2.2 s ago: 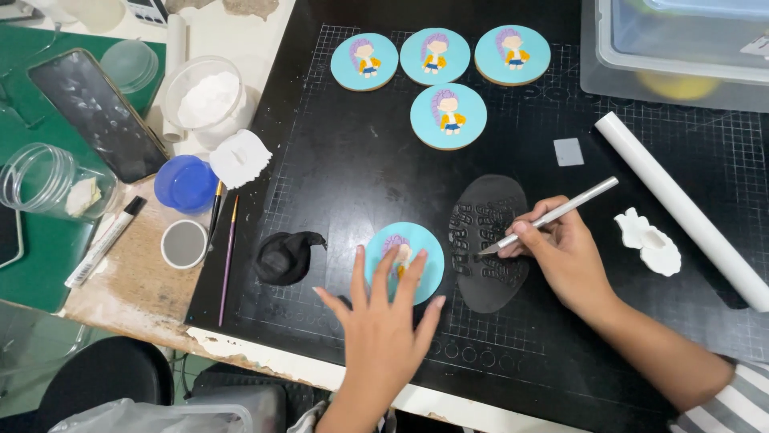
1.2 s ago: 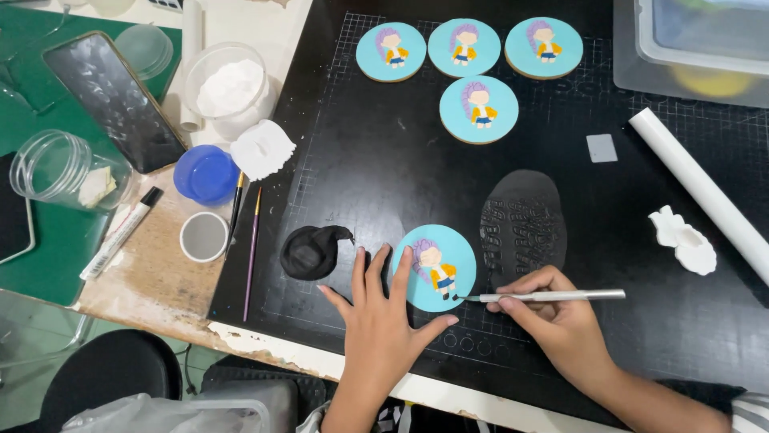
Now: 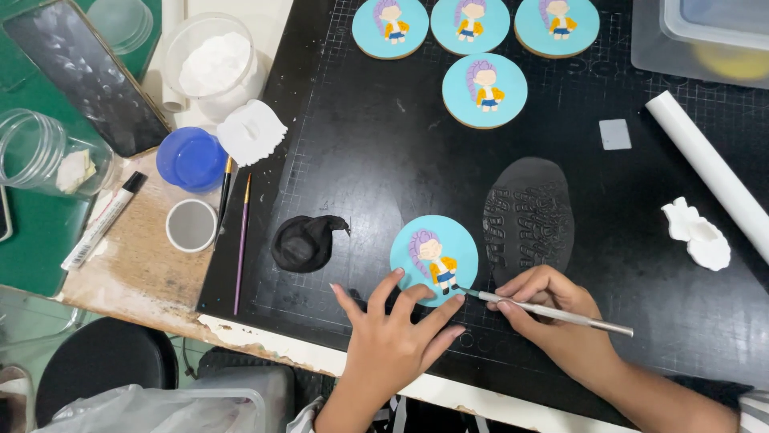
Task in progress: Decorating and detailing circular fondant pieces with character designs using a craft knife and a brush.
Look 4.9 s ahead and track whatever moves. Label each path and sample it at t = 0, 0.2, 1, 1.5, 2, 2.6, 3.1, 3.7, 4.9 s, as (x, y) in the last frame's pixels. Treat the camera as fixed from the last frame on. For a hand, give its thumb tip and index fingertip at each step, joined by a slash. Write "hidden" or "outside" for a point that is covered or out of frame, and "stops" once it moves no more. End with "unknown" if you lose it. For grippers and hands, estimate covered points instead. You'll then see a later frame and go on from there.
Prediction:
silver craft knife: (546, 310) (545, 311) (545, 318) (545, 320) (548, 322) stops

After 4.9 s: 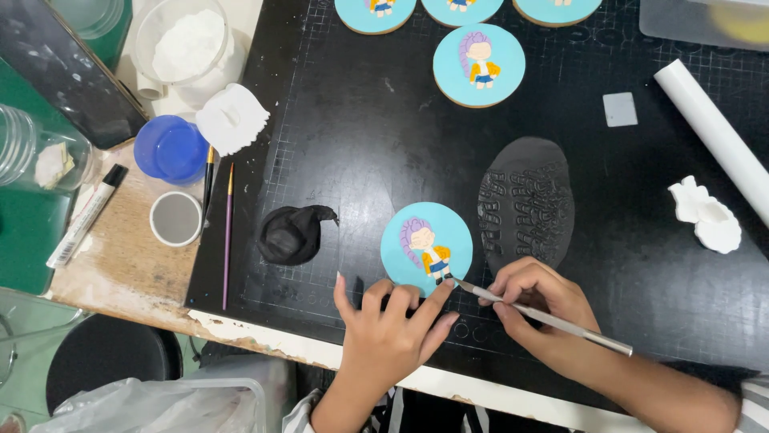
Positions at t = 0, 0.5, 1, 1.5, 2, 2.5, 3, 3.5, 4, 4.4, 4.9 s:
silver craft knife: (542, 316) (541, 318) (542, 319) (540, 320) (539, 319) (538, 320) (543, 320) (585, 368) (589, 367) (609, 341) (519, 343)
left hand: (455, 312)/(444, 284) (454, 314)/(445, 283) (452, 312)/(443, 285) (453, 312)/(444, 285) (451, 312)/(444, 288) (453, 311)/(444, 284) (450, 313)/(444, 290) (463, 363)/(450, 316) (492, 368)/(490, 362) (413, 364)/(381, 370) (445, 335)/(417, 345)
right hand: (498, 304)/(507, 306) (498, 306)/(506, 306) (499, 306)/(503, 303) (497, 307)/(500, 304) (494, 306)/(500, 303) (496, 307)/(499, 301) (500, 304)/(504, 297) (548, 366)/(572, 355) (551, 366)/(568, 358) (592, 325)/(560, 333) (493, 315)/(484, 308)

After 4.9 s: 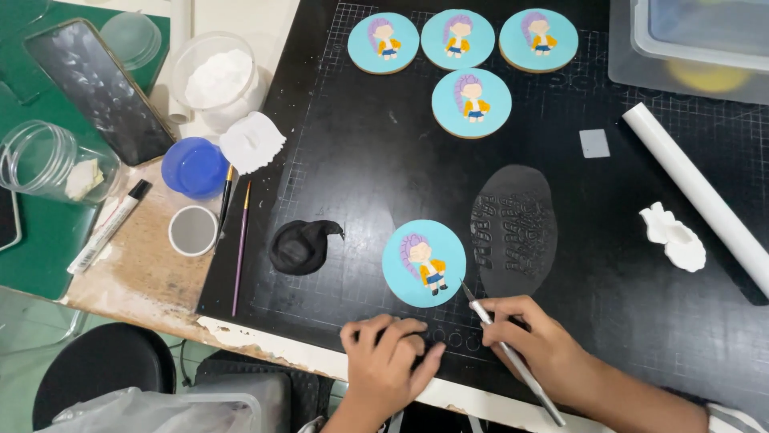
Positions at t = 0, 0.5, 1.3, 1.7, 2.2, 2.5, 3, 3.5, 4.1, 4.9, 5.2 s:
silver craft knife: (512, 355) (491, 366) (487, 364) (487, 363) (486, 361) (485, 361) (484, 366) (484, 370) (485, 375) (542, 397) (560, 350)
left hand: (442, 342)/(416, 351) (408, 318)/(392, 315) (404, 307)/(389, 309) (403, 311)/(382, 317) (379, 312)/(372, 318) (383, 313)/(375, 318) (408, 312)/(429, 296) (412, 307)/(435, 288) (409, 309)/(432, 287) (458, 390)/(455, 390) (442, 406)/(418, 411)
right hand: (487, 327)/(478, 322) (468, 355)/(453, 335) (464, 344)/(448, 329) (465, 346)/(448, 330) (464, 346)/(449, 330) (465, 344)/(450, 330) (465, 347)/(448, 332) (465, 348)/(448, 334) (468, 354)/(452, 345) (502, 404)/(490, 426) (542, 340)/(509, 356)

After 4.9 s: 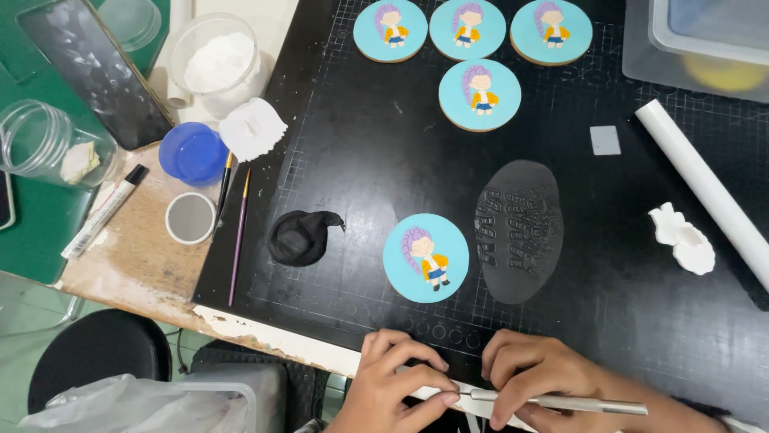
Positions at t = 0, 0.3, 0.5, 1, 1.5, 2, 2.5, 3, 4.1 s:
silver craft knife: (547, 401) (566, 353) (564, 308) (511, 352) (505, 354) (504, 354) (498, 357) (499, 354) (564, 381)
left hand: (459, 390)/(455, 389) (442, 406)/(416, 409) (395, 365)/(392, 380) (453, 347)/(427, 353) (454, 346)/(430, 352) (453, 345)/(429, 353) (463, 337)/(433, 341) (465, 336)/(436, 336) (459, 393)/(414, 401)
right hand: (505, 406)/(492, 429) (548, 342)/(513, 357) (518, 304)/(518, 294) (483, 344)/(486, 327) (480, 350)/(483, 330) (478, 348)/(483, 331) (475, 350)/(479, 333) (477, 344)/(480, 331) (531, 391)/(530, 394)

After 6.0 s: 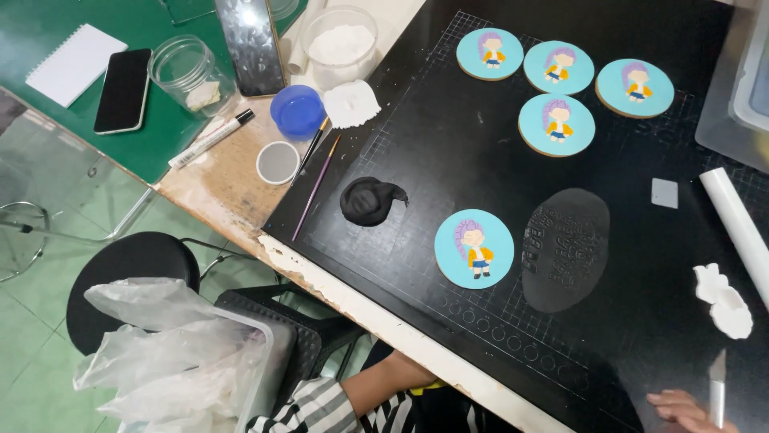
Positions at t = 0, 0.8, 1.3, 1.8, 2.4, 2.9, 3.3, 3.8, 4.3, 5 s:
silver craft knife: (717, 397) (733, 396) (728, 395) (725, 403) (718, 399) (710, 382) (705, 378) (744, 399) (768, 397) (725, 275)
blue fondant disc with girl in black shoes: (473, 249) (473, 249) (473, 249) (473, 249) (475, 249) (482, 156) (478, 124) stops
blue fondant disc with girl figure: (556, 125) (556, 125) (556, 125) (556, 125) (556, 125) (556, 125) (567, 120) (558, 135) (479, 245) (487, 250)
left hand: outside/(592, 410) (415, 318)/(417, 282) unknown
right hand: outside/(671, 413) outside/(700, 417) (722, 428)/(702, 411) (713, 428)/(695, 412) (697, 420)/(673, 403) (679, 409)/(659, 393) (669, 414)/(649, 392) (695, 419)/(668, 401) (748, 387)/(691, 343) (676, 257)/(674, 260)

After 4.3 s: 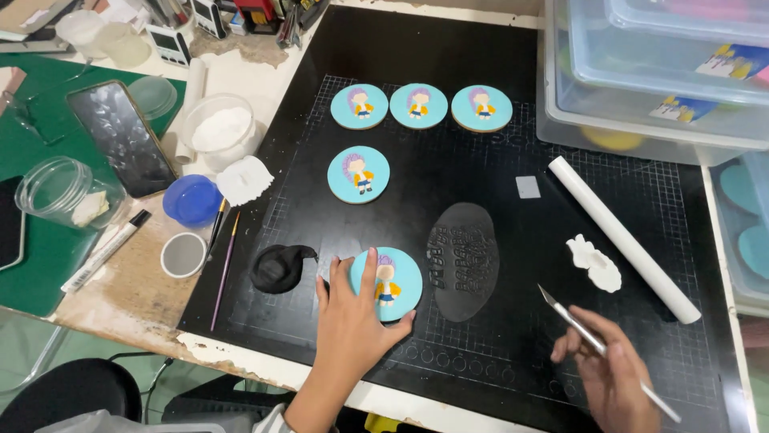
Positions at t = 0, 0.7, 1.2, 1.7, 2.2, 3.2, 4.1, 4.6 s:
silver craft knife: (607, 355) (555, 261) (515, 288) (511, 296) (509, 276) stops
blue fondant disc with girl in black shoes: (359, 174) (359, 174) (359, 174) (354, 175) (360, 175) (348, 330) (331, 338) (350, 330)
blue fondant disc with girl figure: (386, 284) (396, 286) (390, 288) (361, 245) stops
thin purple paintbrush: (225, 271) (225, 271) (225, 271) (225, 271) (225, 271) (225, 271) (288, 332) (497, 345)
left hand: (409, 316)/(373, 253) (407, 324)/(363, 267) (407, 333)/(360, 269) (376, 209)/(325, 137) (385, 197)/(355, 131) (381, 372)/(336, 298) (250, 378)/(237, 379) (369, 380)/(315, 313)
right hand: (615, 344)/(572, 317) (540, 248)/(539, 250) (530, 291)/(520, 279) (538, 292)/(520, 278) (476, 305)/(483, 285) (401, 290)/(409, 277) (354, 336)/(333, 308) (459, 346)/(437, 358)

